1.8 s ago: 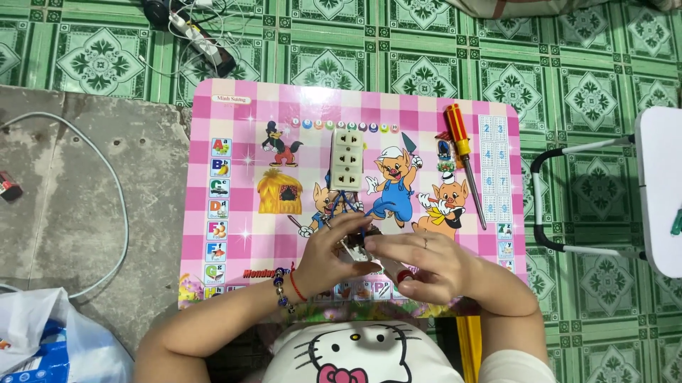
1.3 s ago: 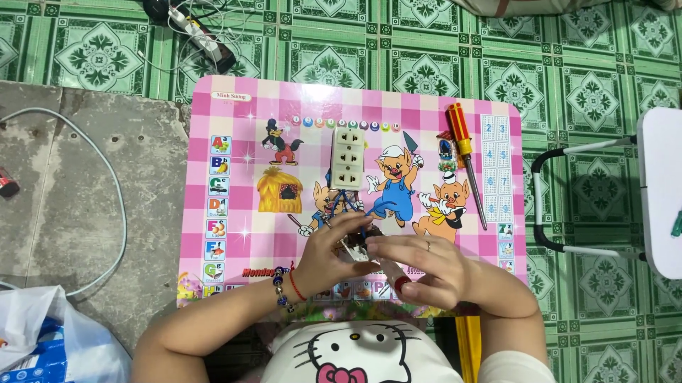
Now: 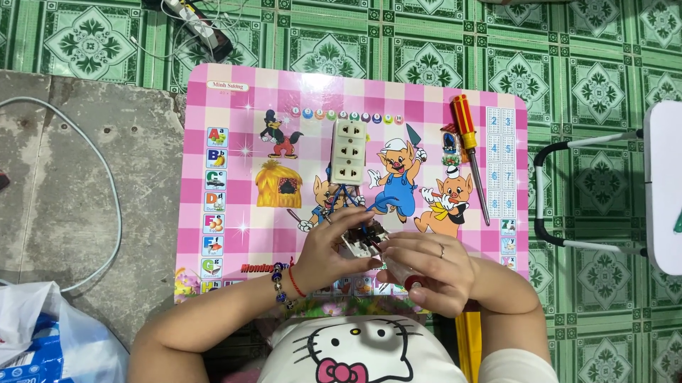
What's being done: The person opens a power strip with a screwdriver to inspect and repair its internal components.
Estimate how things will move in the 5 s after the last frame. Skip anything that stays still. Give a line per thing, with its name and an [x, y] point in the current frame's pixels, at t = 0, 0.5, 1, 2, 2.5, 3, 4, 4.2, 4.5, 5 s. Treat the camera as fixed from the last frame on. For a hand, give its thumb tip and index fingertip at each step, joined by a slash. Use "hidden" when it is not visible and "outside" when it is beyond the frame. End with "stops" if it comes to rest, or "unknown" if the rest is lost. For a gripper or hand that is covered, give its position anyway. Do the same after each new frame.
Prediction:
clear screwdriver with red cap: [401, 271] [424, 267] [408, 265] [395, 268] [408, 263] [406, 263] stops
right hand: [415, 290]/[394, 254] [447, 284]/[415, 256] [396, 285]/[409, 271] [405, 291]/[403, 271] [395, 274]/[410, 277] [401, 275]/[414, 280] [414, 288]/[408, 274] [413, 293]/[402, 259] [416, 289]/[400, 255] [385, 271]/[415, 289]

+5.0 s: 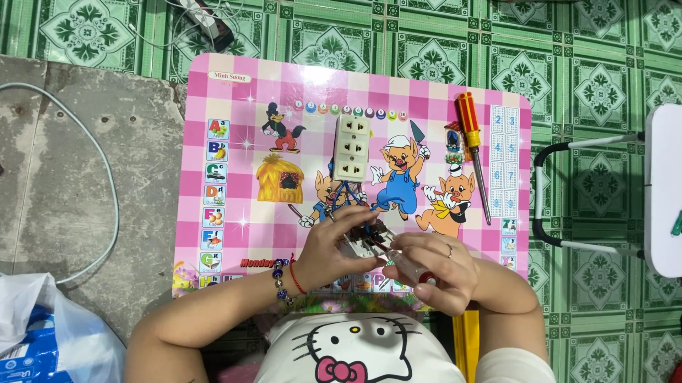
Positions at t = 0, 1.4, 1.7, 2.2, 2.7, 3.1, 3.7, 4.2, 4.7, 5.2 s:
right hand: [388, 270]/[420, 288] [398, 267]/[411, 277] [397, 266]/[409, 277] [412, 279]/[430, 284] [410, 272]/[422, 276] [418, 276]/[425, 275] [414, 274]/[424, 275] [413, 282]/[421, 269] [406, 278]/[419, 277] [411, 287]/[417, 280]

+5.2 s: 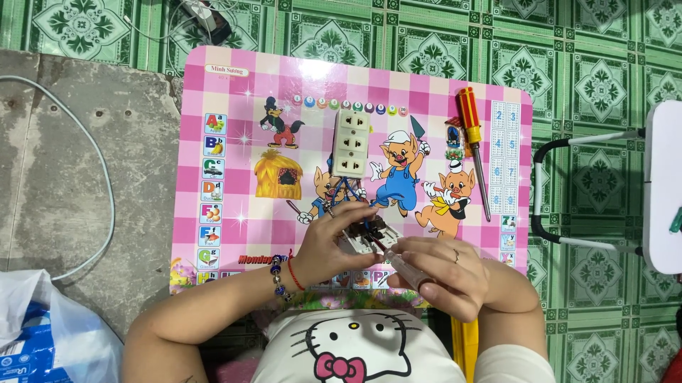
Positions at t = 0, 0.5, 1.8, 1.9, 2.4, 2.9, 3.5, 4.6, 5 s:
clear screwdriver with red cap: [406, 270] [407, 269] [408, 260] [407, 262] [408, 261] [417, 253] hidden [426, 203] [441, 181]
right hand: [411, 284]/[418, 276] [397, 274]/[423, 285] [401, 276]/[422, 277] [407, 278]/[425, 276] [425, 286]/[423, 260] [411, 259]/[422, 270] [374, 242]/[372, 245] [405, 210]/[407, 203] [431, 189]/[431, 183]

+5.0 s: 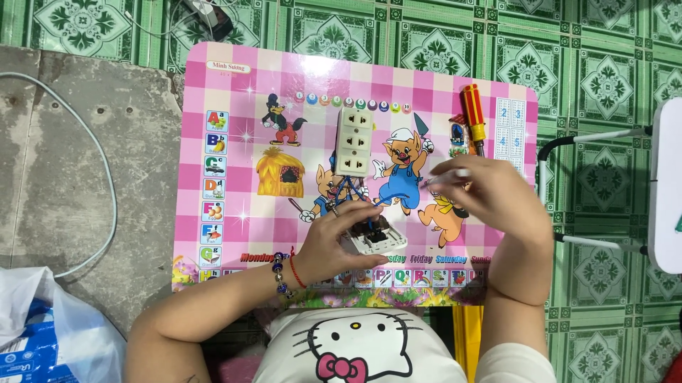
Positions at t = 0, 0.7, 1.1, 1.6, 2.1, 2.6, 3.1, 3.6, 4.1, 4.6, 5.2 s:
clear screwdriver with red cap: [445, 179] [445, 219] [417, 245] [407, 258] [407, 259] [432, 246] [419, 250] [416, 261] [468, 242] [463, 245] [423, 249]
right hand: [435, 187]/[435, 181] [414, 228]/[412, 226] [388, 242]/[396, 237] [380, 252]/[387, 244] [375, 249]/[388, 243] [395, 243]/[407, 238] [383, 246]/[397, 244] [377, 253]/[393, 246] [439, 249]/[430, 234] [427, 257]/[420, 243] [393, 251]/[398, 245]

